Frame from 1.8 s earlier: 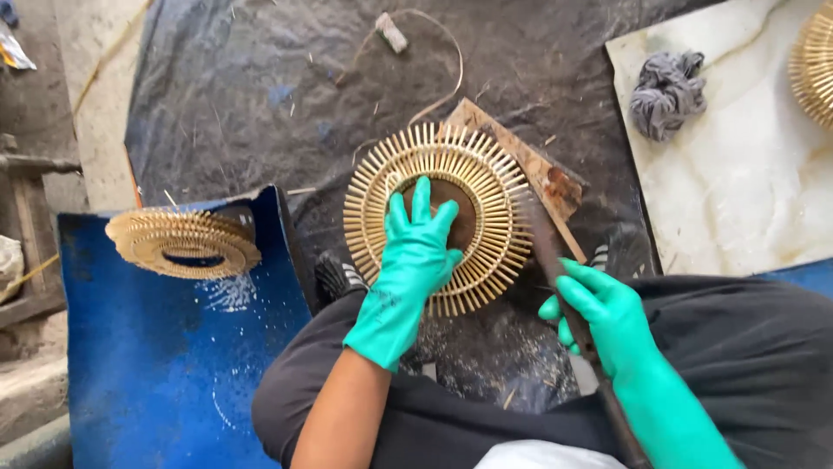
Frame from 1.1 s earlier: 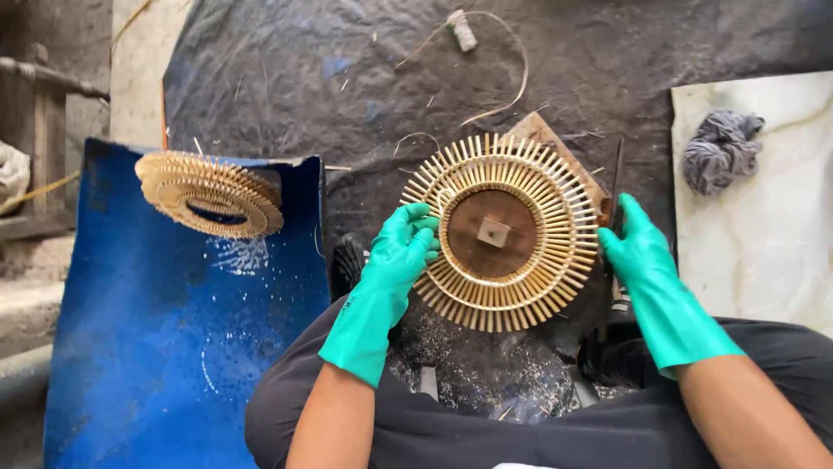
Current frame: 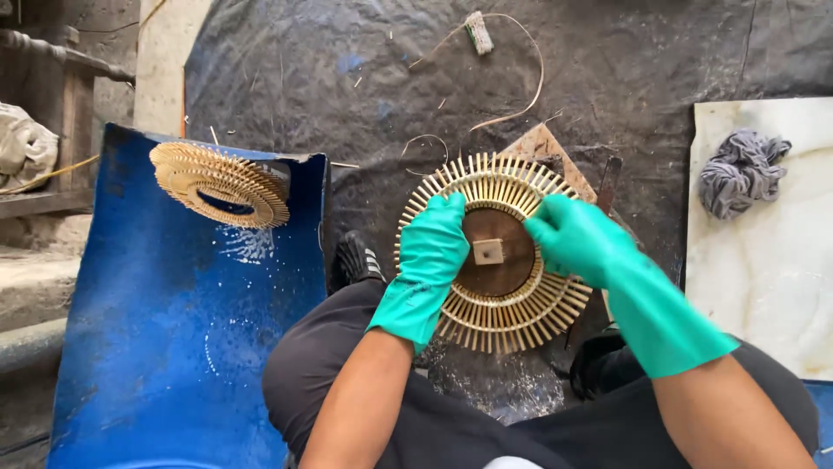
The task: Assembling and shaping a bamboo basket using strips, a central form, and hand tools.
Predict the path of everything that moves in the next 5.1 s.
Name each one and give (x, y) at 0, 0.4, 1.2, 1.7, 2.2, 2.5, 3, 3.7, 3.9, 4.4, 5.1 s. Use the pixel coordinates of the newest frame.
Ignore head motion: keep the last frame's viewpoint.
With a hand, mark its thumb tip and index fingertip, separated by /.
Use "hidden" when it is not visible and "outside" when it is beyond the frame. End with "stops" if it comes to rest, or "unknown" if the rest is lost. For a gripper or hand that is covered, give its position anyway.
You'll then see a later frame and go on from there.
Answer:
round spoked bamboo basket frame: (495, 251) (507, 248) (522, 257) (517, 254) (529, 260) (533, 252) (516, 249) (517, 211) (514, 251) (514, 235) (507, 224)
brown wooden disc form: (489, 251) (502, 248) (517, 255) (513, 255) (523, 261) (524, 253) (509, 250) (520, 221) (516, 253) (513, 237) (500, 223)
left hand: (449, 221)/(456, 207) (454, 238)/(450, 191) (453, 262)/(455, 234) (477, 263)/(469, 204) (486, 265)/(477, 215) (454, 234)/(455, 209) (473, 237)/(463, 210) (514, 188)/(511, 156) (491, 212)/(494, 192) (457, 228)/(462, 195) (515, 348)/(537, 291)
right hand: (529, 223)/(540, 234) (544, 217)/(568, 235) (564, 191)/(578, 198) (520, 208)/(548, 218) (524, 208)/(549, 208) (633, 144)/(643, 162) (588, 195)/(604, 212) (528, 172)/(551, 181) (545, 187)/(562, 194) (531, 189)/(558, 205) (634, 165)/(649, 172)

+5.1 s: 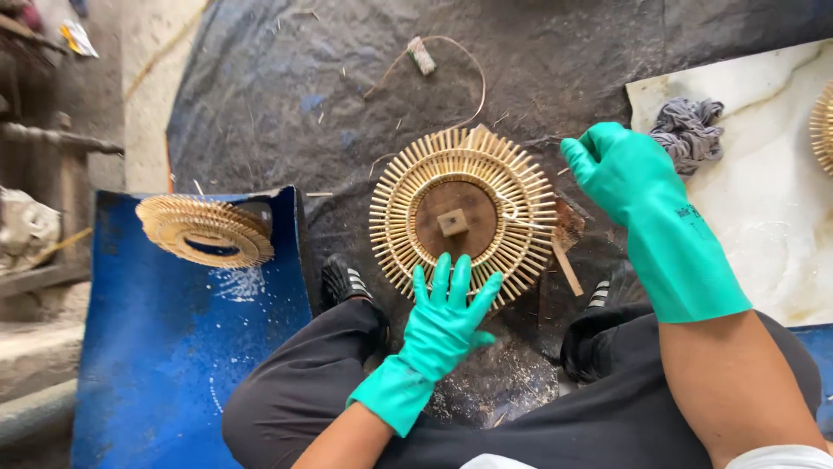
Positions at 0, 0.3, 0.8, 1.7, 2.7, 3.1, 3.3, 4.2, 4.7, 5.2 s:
round spoked bamboo basket frame: (462, 219) (472, 226) (449, 215) (448, 218) (379, 240) (432, 246) (447, 242) (460, 257) (466, 256) (463, 268)
brown wooden disc form: (456, 220) (456, 220) (456, 220) (443, 218) (435, 244) (430, 251) (441, 245) (457, 258) (461, 259) (462, 270)
left hand: (489, 336)/(496, 276) (442, 289)/(468, 255) (357, 244)/(346, 222) (467, 271)/(458, 183) (392, 253)/(389, 220) (312, 255)/(336, 243) (362, 245)/(369, 237) (386, 254)/(369, 239) (387, 256)/(376, 248) (467, 191)/(467, 189)
right hand: (565, 147)/(586, 152) (587, 151)/(605, 149) (531, 191)/(529, 183) (509, 196)/(534, 197) (520, 193)/(519, 169) (520, 202)/(518, 206) (529, 199)/(531, 204) (545, 215)/(551, 222) (532, 203)/(545, 209) (493, 206)/(502, 207)

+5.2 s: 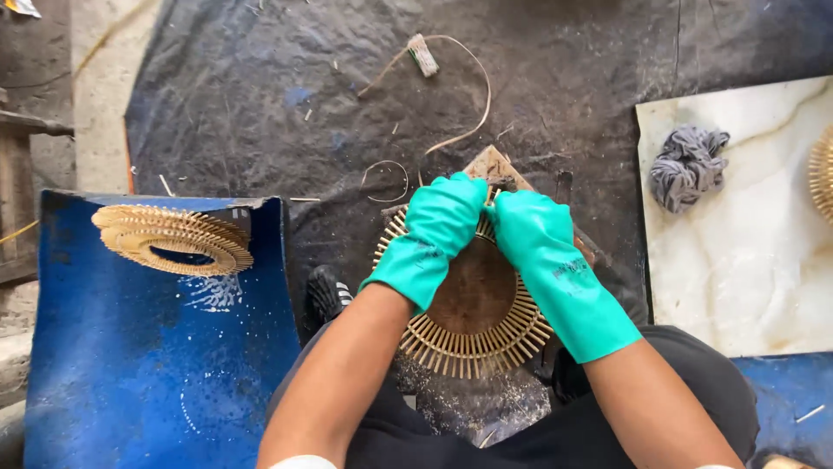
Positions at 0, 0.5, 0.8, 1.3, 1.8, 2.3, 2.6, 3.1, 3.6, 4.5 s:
round spoked bamboo basket frame: (469, 280) (488, 290) (482, 278) (472, 267) (486, 271) (486, 263) (487, 265) (492, 278) (486, 263) (469, 245)
brown wooden disc form: (469, 284) (482, 291) (475, 280) (475, 272) (480, 277) (486, 271) (485, 269) (487, 281) (483, 268) (464, 250)
left hand: (476, 198)/(475, 195) (463, 207)/(461, 200) (442, 232)/(437, 194) (478, 236)/(455, 190) (447, 232)/(433, 194) (462, 264)/(441, 192) (472, 249)/(447, 192) (454, 237)/(439, 200) (455, 264)/(426, 196) (378, 215)/(373, 194)
right hand: (501, 213)/(511, 215) (530, 195)/(546, 199) (536, 217)/(555, 224) (488, 199)/(519, 208) (527, 187)/(553, 199) (506, 192)/(536, 197) (510, 200)/(540, 201) (523, 187)/(546, 194) (512, 198)/(540, 204) (582, 147)/(606, 167)

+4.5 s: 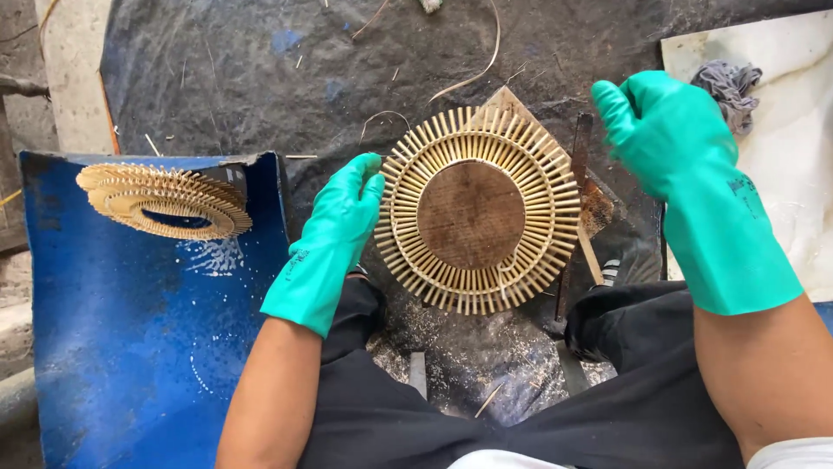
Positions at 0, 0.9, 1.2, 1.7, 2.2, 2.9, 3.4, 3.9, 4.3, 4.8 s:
round spoked bamboo basket frame: (476, 210) (467, 212) (466, 223) (473, 234) (471, 255) (459, 209) stops
brown wooden disc form: (471, 215) (463, 213) (460, 220) (471, 222) (468, 241) (459, 209) stops
long dark metal file: (573, 215) (570, 193) (577, 206) (604, 260) (747, 280) (633, 218) (653, 225) (642, 234) (586, 370) (587, 367)
short flat bamboo stick: (588, 254) hidden hidden hidden (527, 279) (562, 216) (573, 211) (572, 214) (540, 323) (541, 325)
left hand: (380, 179)/(374, 158) (462, 242)/(422, 168) (472, 244)/(406, 192) (504, 226)/(454, 184) (447, 240)/(456, 228) (487, 251)/(457, 175) (479, 244)/(468, 178) (486, 249)/(473, 182) stops
right hand: (598, 95)/(622, 118) (557, 214)/(611, 173) (570, 225)/(610, 180) (598, 279)/(602, 264) (656, 278)/(657, 245) (607, 239)/(612, 238) (621, 232)/(622, 234) (615, 244)/(627, 229) (581, 352)/(566, 316) (581, 339)/(567, 305)

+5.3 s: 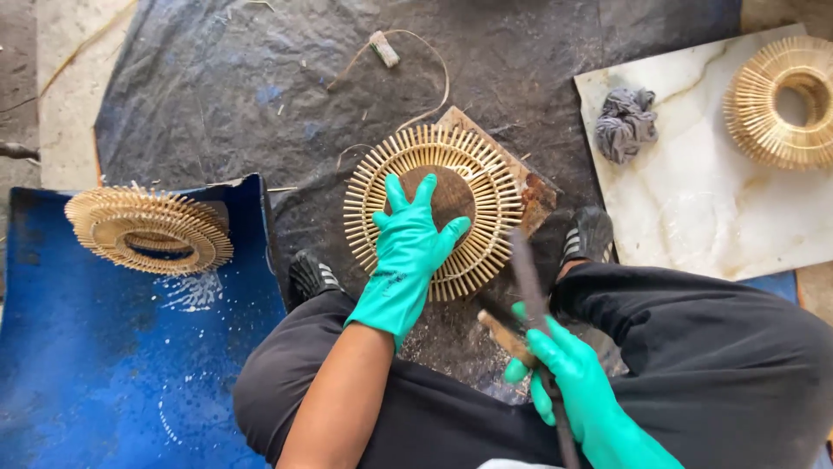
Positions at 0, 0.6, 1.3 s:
brown wooden disc form: (431, 208) (430, 206) (444, 197)
long dark metal file: (547, 361) (595, 308) (583, 197)
short flat bamboo stick: (509, 339) (529, 289) (528, 207)
right hand: (530, 328)/(517, 307) (572, 281)/(571, 255) (559, 201)/(577, 204)

